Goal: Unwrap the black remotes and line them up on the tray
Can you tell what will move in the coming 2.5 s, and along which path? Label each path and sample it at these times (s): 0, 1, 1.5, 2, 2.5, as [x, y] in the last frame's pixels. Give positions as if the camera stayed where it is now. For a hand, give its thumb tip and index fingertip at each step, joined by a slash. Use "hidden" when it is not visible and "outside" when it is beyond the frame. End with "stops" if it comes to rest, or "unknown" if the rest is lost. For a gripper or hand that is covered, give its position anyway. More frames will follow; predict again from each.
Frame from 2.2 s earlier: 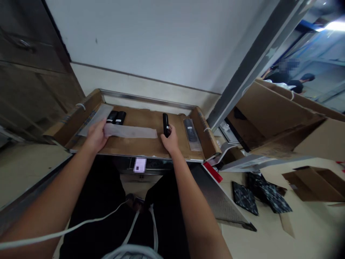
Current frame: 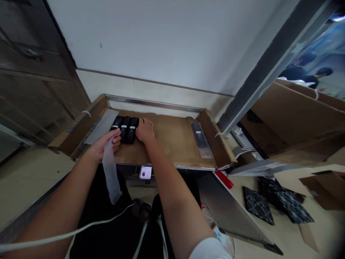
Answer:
translucent plastic sleeve: [111, 170] [127, 201] [139, 203] [140, 201] [153, 216]
left hand: [121, 130]/[114, 137] [124, 168]/[120, 171] [128, 174]/[123, 182] [120, 166]/[119, 175] [134, 173]/[134, 179]
right hand: [139, 127]/[139, 121] [125, 204]/[130, 205] [144, 205]/[151, 213] [148, 206]/[155, 213] [150, 209]/[159, 217]

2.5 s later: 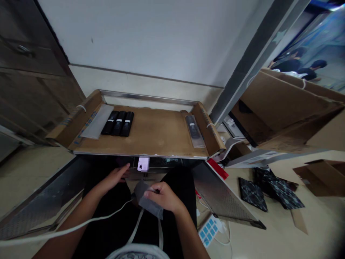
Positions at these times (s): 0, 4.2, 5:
black remote with white label: [192, 127] [192, 126] [175, 131]
translucent plastic sleeve: [194, 131] [194, 130] [179, 134]
left hand: [130, 163]/[131, 170] [144, 156]/[143, 154] [157, 123]/[156, 126]
right hand: [145, 193]/[153, 200] [183, 130]/[189, 123] [171, 133]/[177, 130]

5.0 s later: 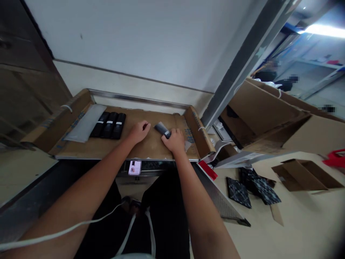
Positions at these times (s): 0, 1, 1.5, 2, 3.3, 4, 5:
black remote with white label: [168, 134] [156, 136] [157, 136] [156, 136] [156, 135] [154, 134] [155, 131]
translucent plastic sleeve: [172, 137] [162, 138] [162, 138] [162, 138] [162, 138] [159, 136] [160, 133]
left hand: [150, 125]/[149, 128] [146, 121]/[143, 129] [146, 121]/[144, 128] [146, 121]/[143, 129] [146, 120]/[143, 128] [143, 119]/[142, 126] [143, 119]/[139, 128]
right hand: [164, 136]/[170, 132] [140, 174]/[139, 166] [138, 173]/[140, 164] [137, 173]/[139, 163] [142, 166]/[141, 171] [163, 123]/[165, 133] [155, 134]/[158, 130]

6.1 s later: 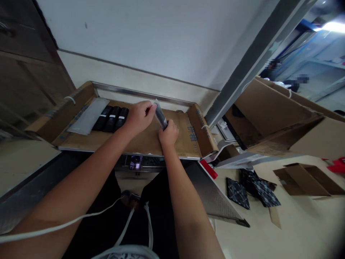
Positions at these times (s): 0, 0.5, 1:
translucent plastic sleeve: [162, 119] [160, 113] [149, 115]
left hand: [155, 107]/[150, 116] [154, 95]/[150, 106] unknown

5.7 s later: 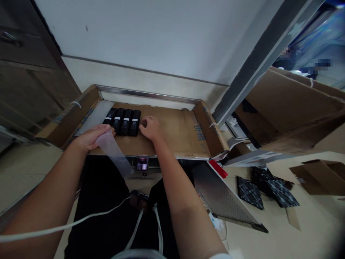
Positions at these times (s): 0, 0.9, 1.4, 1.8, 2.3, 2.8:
translucent plastic sleeve: hidden [115, 152] [135, 148] [132, 137] [134, 111] [143, 119]
right hand: [142, 125]/[142, 122] [142, 122]/[143, 124] [140, 133]/[136, 134] [137, 138]/[134, 137] [140, 127]/[141, 129] [146, 125]/[144, 126]

